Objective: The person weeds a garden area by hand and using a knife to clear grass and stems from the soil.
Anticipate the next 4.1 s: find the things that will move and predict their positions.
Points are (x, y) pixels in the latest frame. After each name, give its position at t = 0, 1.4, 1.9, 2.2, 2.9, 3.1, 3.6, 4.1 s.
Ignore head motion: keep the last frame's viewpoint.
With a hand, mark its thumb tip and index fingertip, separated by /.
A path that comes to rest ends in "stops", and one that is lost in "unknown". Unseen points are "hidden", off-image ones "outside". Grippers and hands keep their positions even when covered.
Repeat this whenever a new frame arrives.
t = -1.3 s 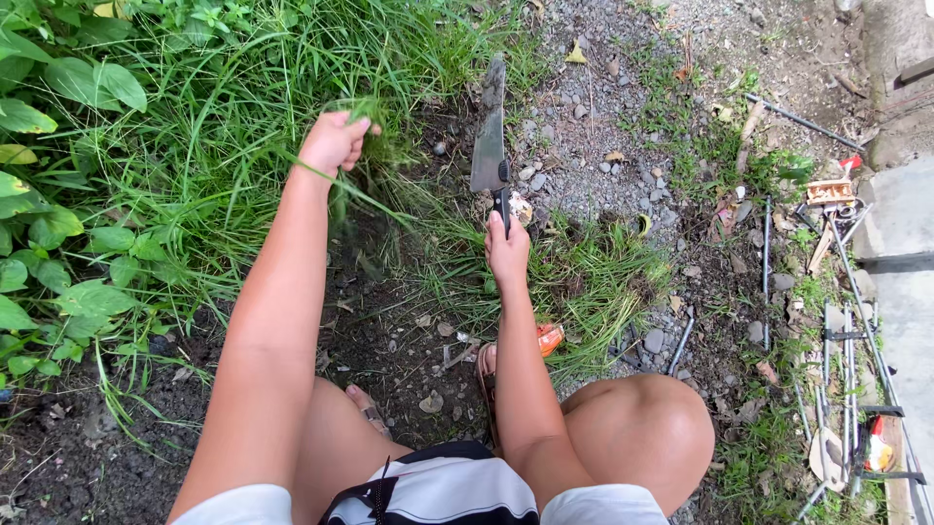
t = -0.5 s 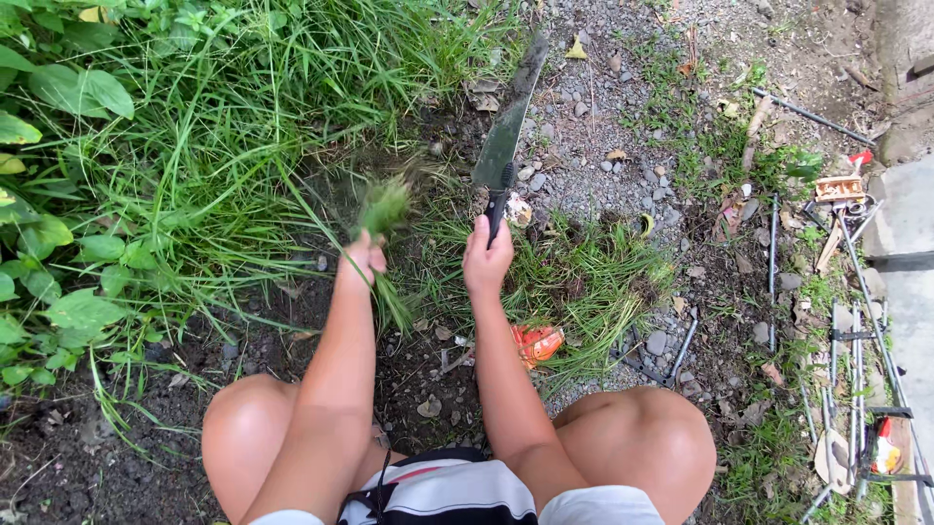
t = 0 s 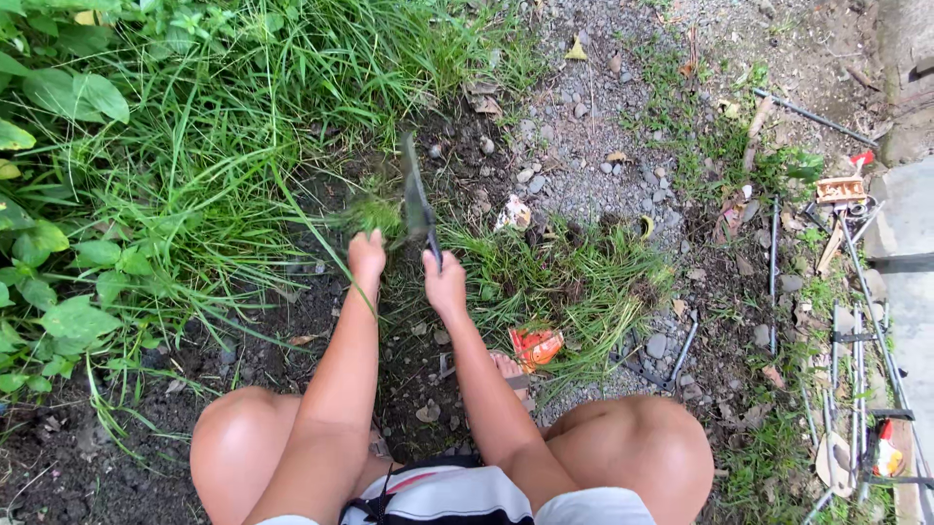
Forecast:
large knife with black handle: (419, 207) (521, 191) (490, 200) (502, 193) (406, 259) (422, 233) (542, 155) (462, 261)
small wisp of grass: hidden (338, 209) (344, 203) (336, 150) (378, 270) (377, 245) (444, 196) hidden
left hand: (381, 230)/(377, 245) (342, 196)/(335, 210) (345, 184)/(343, 191) (330, 140)/(335, 150) (382, 255)/(389, 267) (377, 236)/(377, 246) (454, 216)/(451, 227) (440, 311)/(437, 325)
right hand: (428, 255)/(434, 269) (517, 267)/(515, 277) (498, 273)/(501, 284) (505, 266)/(503, 278) (422, 301)/(436, 305) (428, 285)/(438, 290) (541, 216)/(542, 202) (493, 274)/(495, 272)

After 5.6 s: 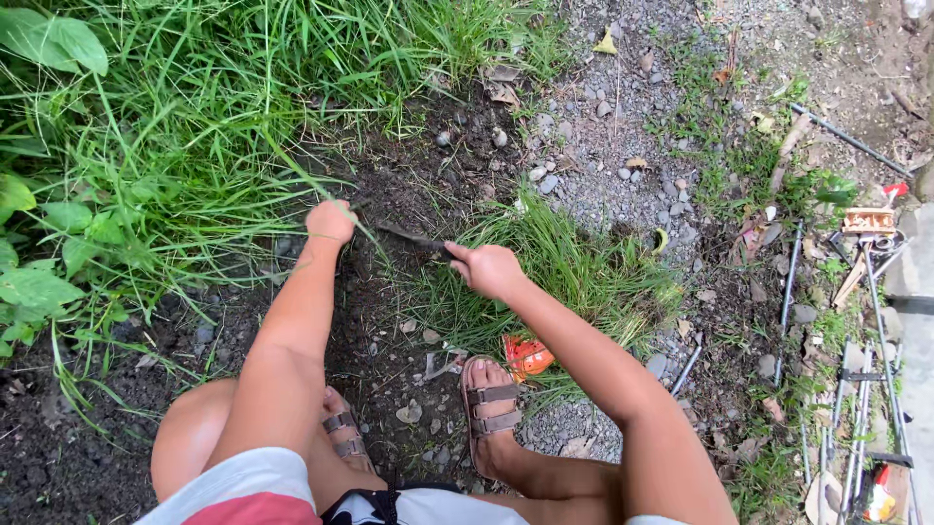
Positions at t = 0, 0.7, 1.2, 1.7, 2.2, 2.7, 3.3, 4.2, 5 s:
large knife with black handle: (414, 239) (470, 183) (488, 185) (497, 210) (433, 221) (398, 263) (425, 215) (461, 189) (439, 236)
few short grass scraps: hidden hidden hidden hidden hidden (365, 279) (404, 269) (365, 206) (401, 258)
left hand: (354, 216)/(346, 216) (322, 192)/(303, 181) (312, 253)/(299, 246) (351, 255)/(358, 245) (339, 261)/(338, 263) (365, 280)/(364, 280) (404, 270)/(402, 279) (370, 211)/(359, 217) (400, 254)/(407, 256)
right hand: (453, 265)/(448, 244) (475, 199)/(470, 182) (499, 196)/(494, 180) (534, 219)/(528, 204) (482, 239)/(481, 238) (440, 281)/(448, 277) (468, 245)/(478, 254) (507, 223)/(512, 233) (477, 265)/(487, 261)

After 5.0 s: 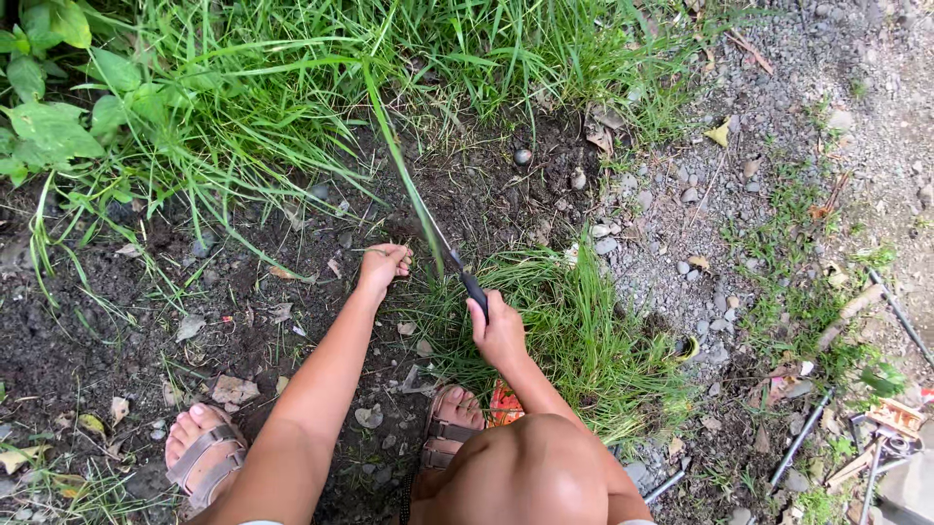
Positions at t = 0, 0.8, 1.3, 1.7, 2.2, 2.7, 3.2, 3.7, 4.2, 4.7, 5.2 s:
large knife with black handle: (448, 255) (456, 259) (543, 218) (488, 242) (429, 231) (432, 201) (435, 163) (462, 214) (454, 234) (407, 167) (372, 167)
thick bunch of long grass: hidden hidden hidden (274, 112) (274, 112) (274, 112) (274, 112) (265, 58) (262, 107) (284, 151) (275, 165)
left hand: (404, 249)/(410, 255) (393, 254)/(396, 264) (473, 320)/(486, 298) (317, 217)/(318, 209) (157, 184)/(153, 169) (194, 209)/(201, 189) (352, 185)/(362, 173) (302, 101)/(296, 83) (308, 135)/(304, 143) (316, 183)/(308, 182) (312, 206)/(305, 207)
right hand: (472, 302)/(484, 301) (481, 287)/(500, 293) (555, 282)/(555, 295) (519, 278)/(542, 288) (445, 254)/(474, 255) (390, 180)/(393, 173) (459, 192)/(492, 200) (489, 236)/(507, 243) (478, 257)/(499, 262) (434, 205)/(455, 218) (362, 211)/(374, 218)

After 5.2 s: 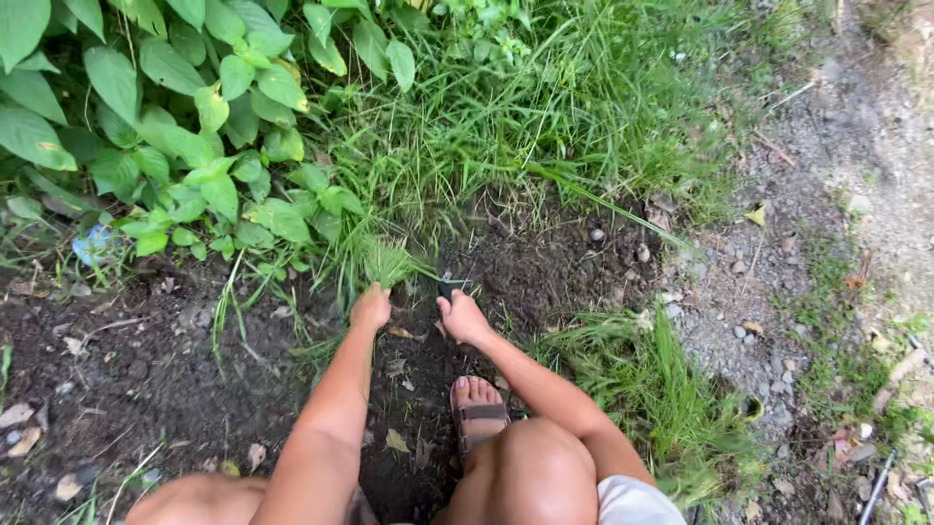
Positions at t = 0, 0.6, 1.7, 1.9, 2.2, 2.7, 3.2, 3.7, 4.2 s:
large knife with black handle: (448, 260) (417, 249) (469, 239) (440, 282) (404, 280) (363, 244) outside (86, 370) (84, 384)
thick bunch of long grass: (379, 265) (379, 277) (372, 285) (366, 285) (352, 277) (184, 314) (10, 504) (52, 517) (66, 507)
left hand: (388, 293)/(381, 294) (392, 301)/(381, 298) (390, 307)/(381, 303) (389, 307)/(378, 302) (382, 298)/(373, 297) (210, 288)/(194, 285) (96, 421)/(124, 429) (163, 436)/(182, 440) (196, 423)/(186, 427)
right hand: (439, 299)/(448, 305) (437, 281)/(444, 295) (457, 301)/(459, 306) (434, 314)/(447, 314) (430, 309)/(448, 309) (422, 293)/(448, 293) (135, 371)/(162, 365) (166, 420)/(183, 404) (161, 433)/(177, 414)

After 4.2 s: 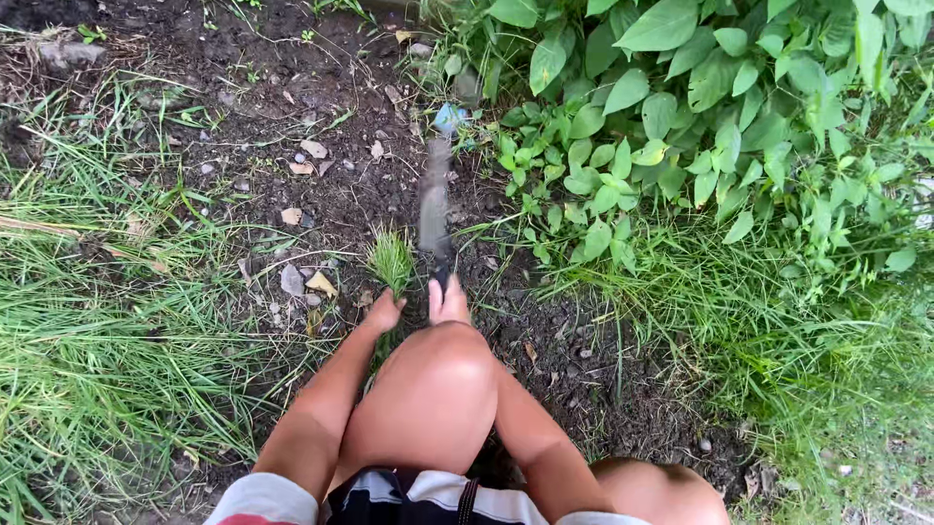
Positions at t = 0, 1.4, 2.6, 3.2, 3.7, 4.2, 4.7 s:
large knife with black handle: (435, 219) (424, 247) (444, 233) (638, 309) (746, 343) (689, 333) (684, 319)
thick bunch of long grass: (390, 270) (390, 277) (246, 155) hidden hidden hidden hidden
thin bunch of long grass: hidden hidden hidden hidden hidden (540, 249) (505, 248)
left hand: (406, 296)/(393, 292) (407, 306)/(391, 301) (213, 147)/(217, 167) (456, 229)/(443, 208) (557, 313)/(571, 299) (565, 257)/(560, 255) (531, 274)/(530, 271)
right hand: (434, 282)/(440, 281) (435, 307)/(444, 313) (453, 287)/(457, 302) (647, 327)/(649, 332) (729, 397)/(713, 404) (693, 386)/(689, 389) (686, 371)/(680, 375)

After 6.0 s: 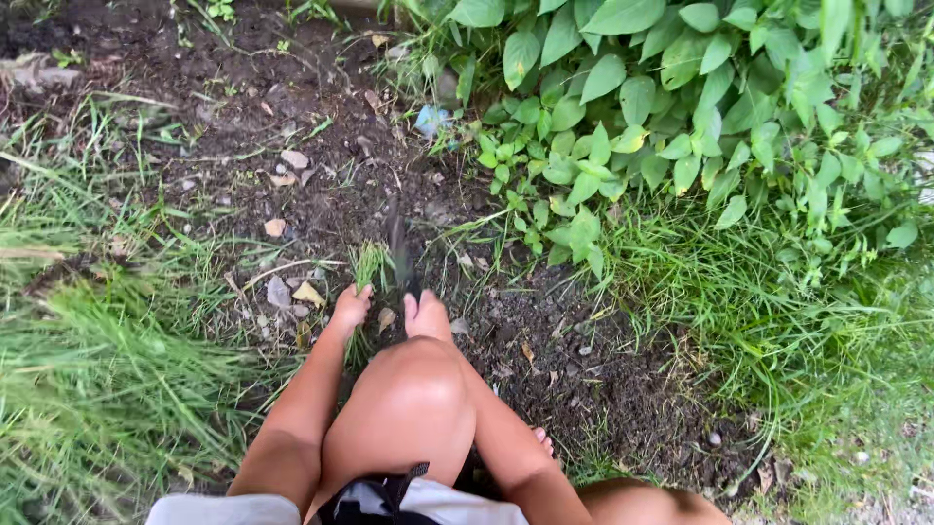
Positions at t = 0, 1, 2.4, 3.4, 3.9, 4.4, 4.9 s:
large knife with black handle: (401, 257) (399, 227) (455, 211) (490, 303) (528, 205) (632, 258) (617, 339)
thin bunch of long grass: (366, 274) (373, 275) (340, 225) hidden hidden hidden hidden
left hand: (373, 276)/(373, 286) (381, 285)/(372, 285) (346, 216)/(333, 234) (284, 249)/(259, 226) (440, 241)/(438, 218) (473, 306)/(461, 298) (547, 246)/(558, 229)
right hand: (409, 294)/(419, 301) (405, 295)/(415, 296) (463, 272)/(459, 285) (522, 306)/(535, 303) (534, 224)/(551, 224) (660, 286)/(682, 291) (660, 386)/(673, 389)

